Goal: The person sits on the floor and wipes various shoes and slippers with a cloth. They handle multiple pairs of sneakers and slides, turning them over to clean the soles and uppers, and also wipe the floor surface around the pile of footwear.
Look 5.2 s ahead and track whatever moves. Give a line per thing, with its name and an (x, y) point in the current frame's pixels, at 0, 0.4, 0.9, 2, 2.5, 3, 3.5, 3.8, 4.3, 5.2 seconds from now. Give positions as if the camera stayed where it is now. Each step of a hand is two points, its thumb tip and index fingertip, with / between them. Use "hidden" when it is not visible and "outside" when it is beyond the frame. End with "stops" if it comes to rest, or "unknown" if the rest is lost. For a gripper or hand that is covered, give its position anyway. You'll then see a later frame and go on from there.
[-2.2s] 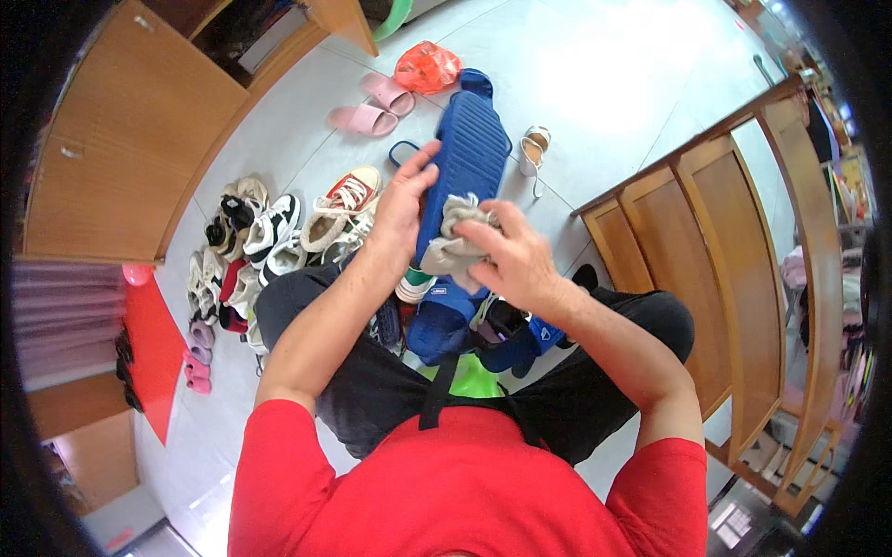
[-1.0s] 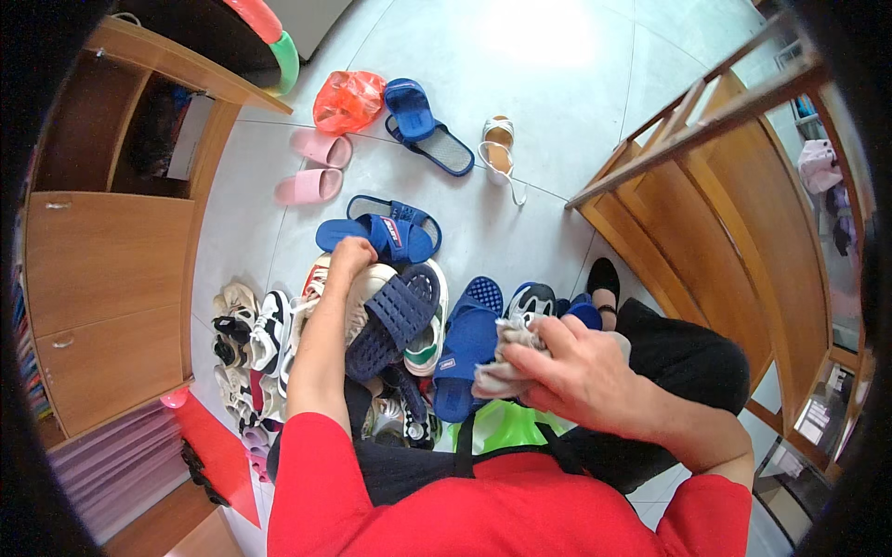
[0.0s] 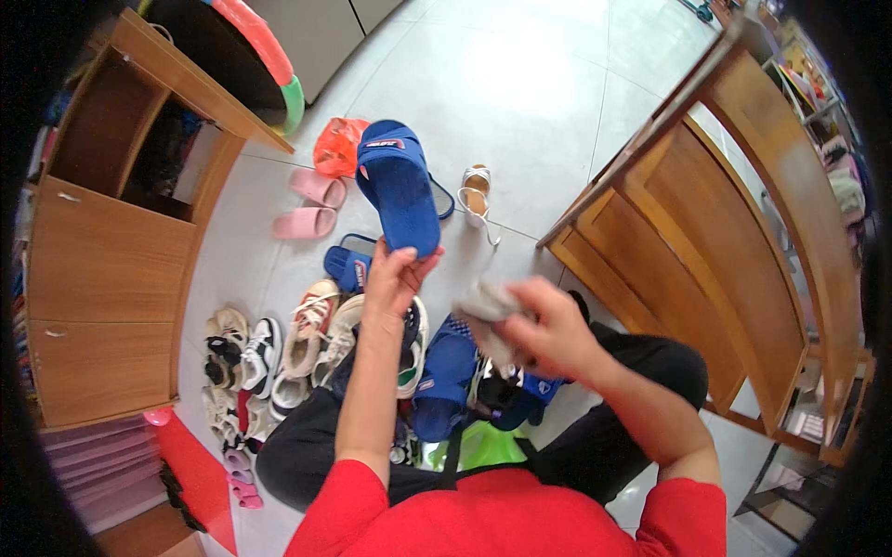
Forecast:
grey-beige cloth: (488, 317) (464, 304) (399, 313) (385, 308) (367, 294) (407, 247) (436, 353) (479, 243) (445, 209) (454, 305)
blue slide with red and white logo: (399, 185) (383, 255) (333, 294) (357, 280) (350, 292) (374, 293) (291, 287) (372, 318) (414, 385) (325, 296)
left hand: (413, 251)/(408, 229) (433, 358)/(397, 288) (253, 272)/(321, 219) (305, 257)/(376, 237) (306, 259)/(376, 237) (328, 266)/(382, 238) (228, 273)/(297, 220) (303, 280)/(395, 262) (344, 313)/(432, 307) (266, 296)/(328, 232)
right hand: (505, 324)/(501, 289) (437, 299)/(434, 262) (400, 323)/(420, 278) (395, 331)/(401, 291) (403, 322)/(384, 295) (394, 276)/(391, 260) (449, 326)/(425, 307) (480, 258)/(462, 233) (434, 235)/(430, 187) (434, 236)/(429, 214)

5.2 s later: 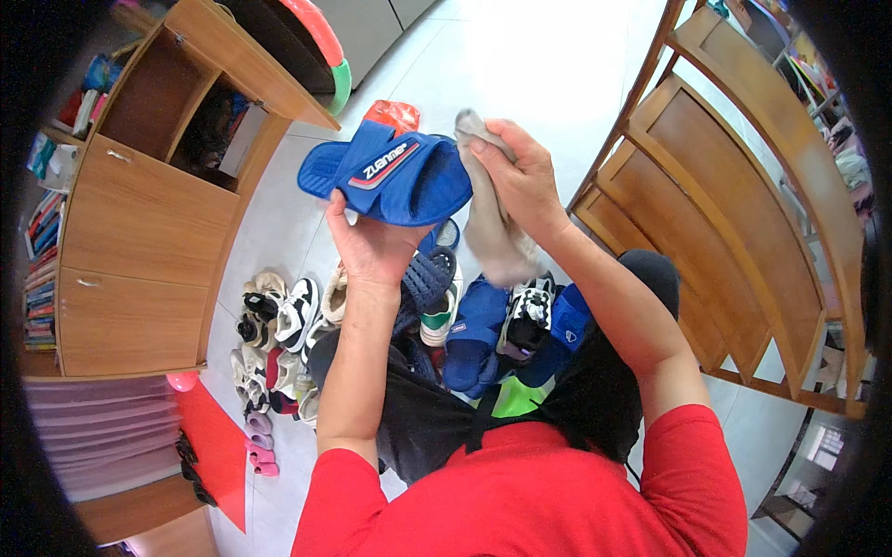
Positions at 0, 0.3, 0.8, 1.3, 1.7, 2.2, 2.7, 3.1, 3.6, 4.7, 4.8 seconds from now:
grey-beige cloth: (489, 209) (443, 216) (425, 203) (482, 245) (532, 208) (496, 208) (412, 188) (416, 213) (488, 127) (505, 157) (501, 158)
blue slide with red and white logo: (386, 177) (369, 169) (384, 162) (387, 166) (431, 217) (420, 221) (439, 243) (393, 187) (473, 245) (475, 229) (474, 232)
left hand: (331, 188)/(386, 151) (341, 181)/(376, 157) (367, 177)/(394, 167) (344, 178)/(377, 154) (353, 196)/(347, 188) (388, 207)/(402, 203) (376, 199)/(396, 185) (357, 193)/(373, 179) (438, 202)/(452, 206) (442, 199)/(453, 195) (443, 201)/(455, 197)
right hand: (473, 148)/(469, 134) (442, 210)/(435, 198) (431, 246)/(420, 237) (462, 198)/(466, 170) (511, 193)/(505, 169) (503, 114)/(497, 122) (396, 169)/(404, 147) (412, 253)/(415, 190) (481, 134)/(477, 129) (494, 137)/(489, 142) (491, 137)/(487, 142)

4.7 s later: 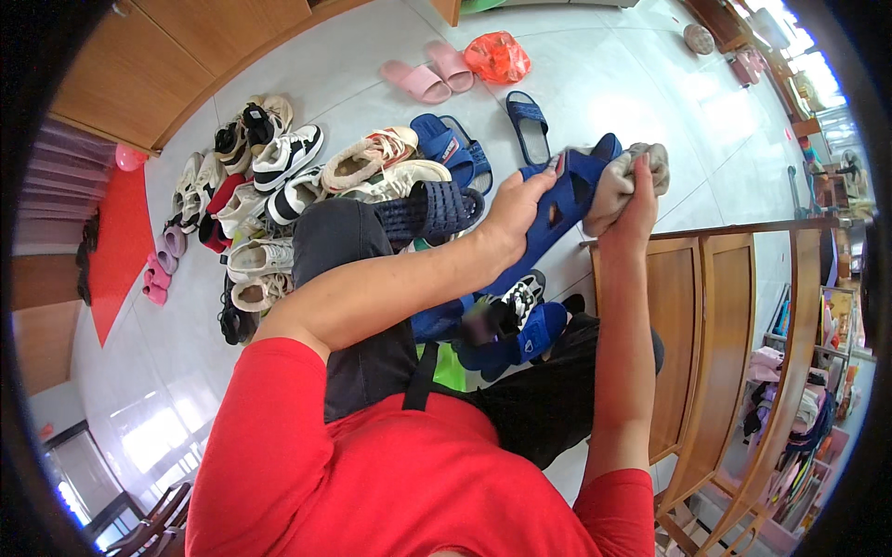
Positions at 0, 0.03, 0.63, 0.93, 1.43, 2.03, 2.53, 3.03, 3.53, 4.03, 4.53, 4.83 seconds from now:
grey-beige cloth: (622, 181) (618, 179) (577, 171) (529, 198) (669, 232) (608, 299) (609, 299) (612, 299) (622, 289) (588, 188) (574, 163) (581, 163)
blue slide with red and white logo: (555, 212) (551, 213) (522, 219) (476, 133) (418, 160) (405, 164) stops
navy slide with grey insole: (528, 130) (528, 130) (528, 130) (528, 130) (528, 130) (528, 130) (528, 130) (531, 128) (536, 147) (635, 147) (543, 110) (545, 106)
left hand: (550, 165)/(558, 170) (549, 167)/(557, 173) (519, 154)/(533, 161) (472, 112)/(469, 115) (412, 157)/(398, 140) (526, 173)/(508, 170) (514, 166)/(499, 159) (542, 156)/(508, 150) (527, 163)/(524, 160) (571, 161)/(583, 174) (534, 132)/(551, 140) (547, 130)/(550, 128)
right hand: (632, 162)/(618, 159) (629, 159)/(616, 157) (581, 156)/(578, 147) (531, 199)/(535, 180) (674, 228)/(666, 214) (611, 310)/(609, 298) (612, 307)/(608, 298) (619, 304)/(613, 302) (619, 296)/(615, 282) (581, 202)/(613, 174) (548, 174)/(554, 153) (563, 169)/(563, 159)

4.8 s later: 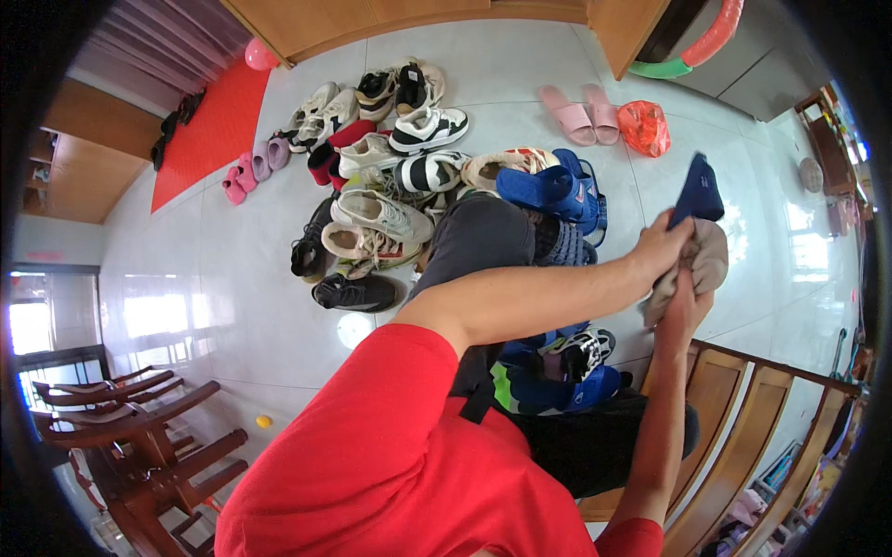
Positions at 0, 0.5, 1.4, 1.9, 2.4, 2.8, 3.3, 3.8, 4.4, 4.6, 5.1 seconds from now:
grey-beige cloth: (700, 262) (730, 281) (665, 286) (729, 267) (728, 283) (750, 295) (713, 267) (658, 265) (669, 269) (719, 277) (688, 260)
navy slide with grey insole: (694, 202) (707, 245) (654, 210) (666, 309) (683, 267) (666, 318) (658, 326) (658, 245) (671, 248) (654, 318) (644, 270)
left hand: (686, 223)/(685, 220) (718, 270)/(694, 248) (657, 179)/(663, 200) (682, 289)/(667, 288) (668, 294)/(670, 236) (680, 243)/(679, 270) (689, 262)/(678, 277) (653, 203)/(662, 238) (667, 196)/(678, 235) (687, 242)/(683, 264) (674, 198)/(677, 225)
right hand: (686, 260)/(687, 252) (713, 273)/(711, 264) (659, 293)/(670, 273) (726, 264)/(717, 249) (707, 274)/(719, 266) (730, 287)/(736, 275) (697, 269)/(719, 256) (625, 311)/(653, 278) (623, 307)/(652, 275) (689, 282)/(716, 266) (643, 287)/(683, 264)

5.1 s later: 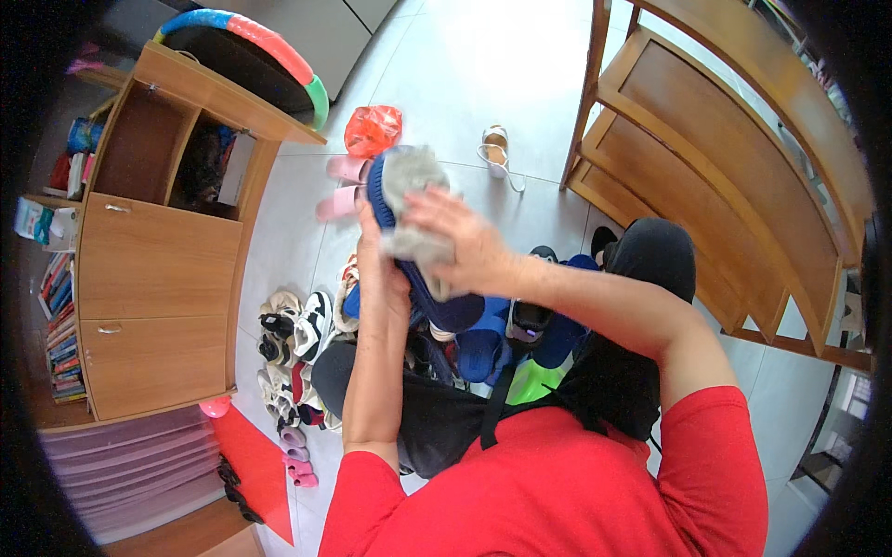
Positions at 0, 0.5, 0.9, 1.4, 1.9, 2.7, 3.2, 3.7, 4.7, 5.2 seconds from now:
grey-beige cloth: (415, 202) (434, 170) (431, 189) (461, 178) (466, 272) (459, 230) (490, 233) (485, 229) (408, 194) (433, 163)
navy slide with grey insole: (418, 251) (432, 253) (407, 250) (445, 237) (398, 236) (399, 183) stops
pink slide: (339, 205) (339, 205) (339, 205) (339, 205) (339, 205) (339, 205) (355, 209) (331, 200) (369, 195) (428, 258)
left hand: (361, 199)/(400, 186) (361, 196)/(402, 174) (336, 212)/(376, 180) (437, 226)/(432, 218) (401, 242)/(373, 221) (374, 198)/(369, 198) (361, 203)/(357, 213) (324, 199)/(328, 198) (358, 188)/(384, 176) (394, 214)/(404, 212)
right hand: (433, 256)/(412, 214) (417, 188)/(428, 146) (411, 213)/(412, 192) (445, 198)/(459, 183) (499, 291)/(496, 266) (493, 230)/(470, 201) (513, 253)/(492, 198) (486, 252)/(483, 204) (399, 262)/(394, 207) (417, 184)/(430, 159)

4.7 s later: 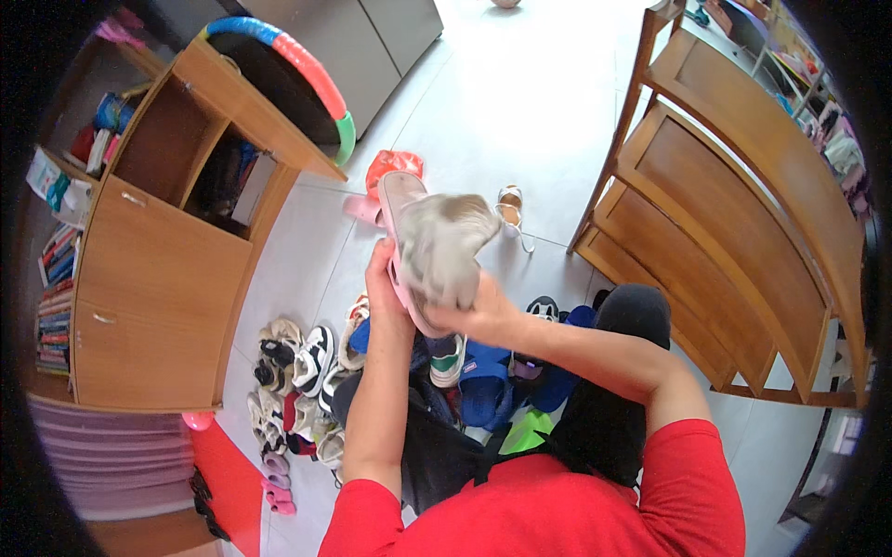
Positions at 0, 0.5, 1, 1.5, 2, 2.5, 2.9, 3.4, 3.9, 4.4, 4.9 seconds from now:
grey-beige cloth: (443, 248) (465, 220) (480, 212) (447, 275) (466, 278) (509, 218) (457, 321) (477, 308) (495, 261) (500, 220) (513, 226)
pink slide: (407, 244) (455, 309) (482, 311) (400, 249) (419, 257) (471, 281) (404, 267) (436, 267) (397, 250) (409, 251) (409, 251)
pink slide: (364, 210) (364, 210) (364, 210) (364, 210) (364, 210) (364, 210) (364, 210) (364, 210) (364, 210) (364, 210) (385, 225)
left hand: (392, 234)/(416, 226) (422, 263)/(432, 262) (453, 266)/(465, 258) (401, 248)/(409, 248) (408, 247)/(413, 253) (469, 265)/(468, 277) (402, 254)/(407, 256) (427, 251)/(431, 257) (379, 240)/(379, 244) (383, 232)/(374, 230) (383, 226)/(377, 233)
right hand: (428, 310)/(428, 258) (449, 239)/(462, 215) (465, 229)/(469, 215) (442, 296)/(435, 274) (449, 291)/(444, 271) (483, 223)/(477, 218) (440, 322)/(440, 313) (461, 311)/(458, 299) (477, 286)/(473, 268) (486, 236)/(496, 230) (494, 242)/(520, 228)

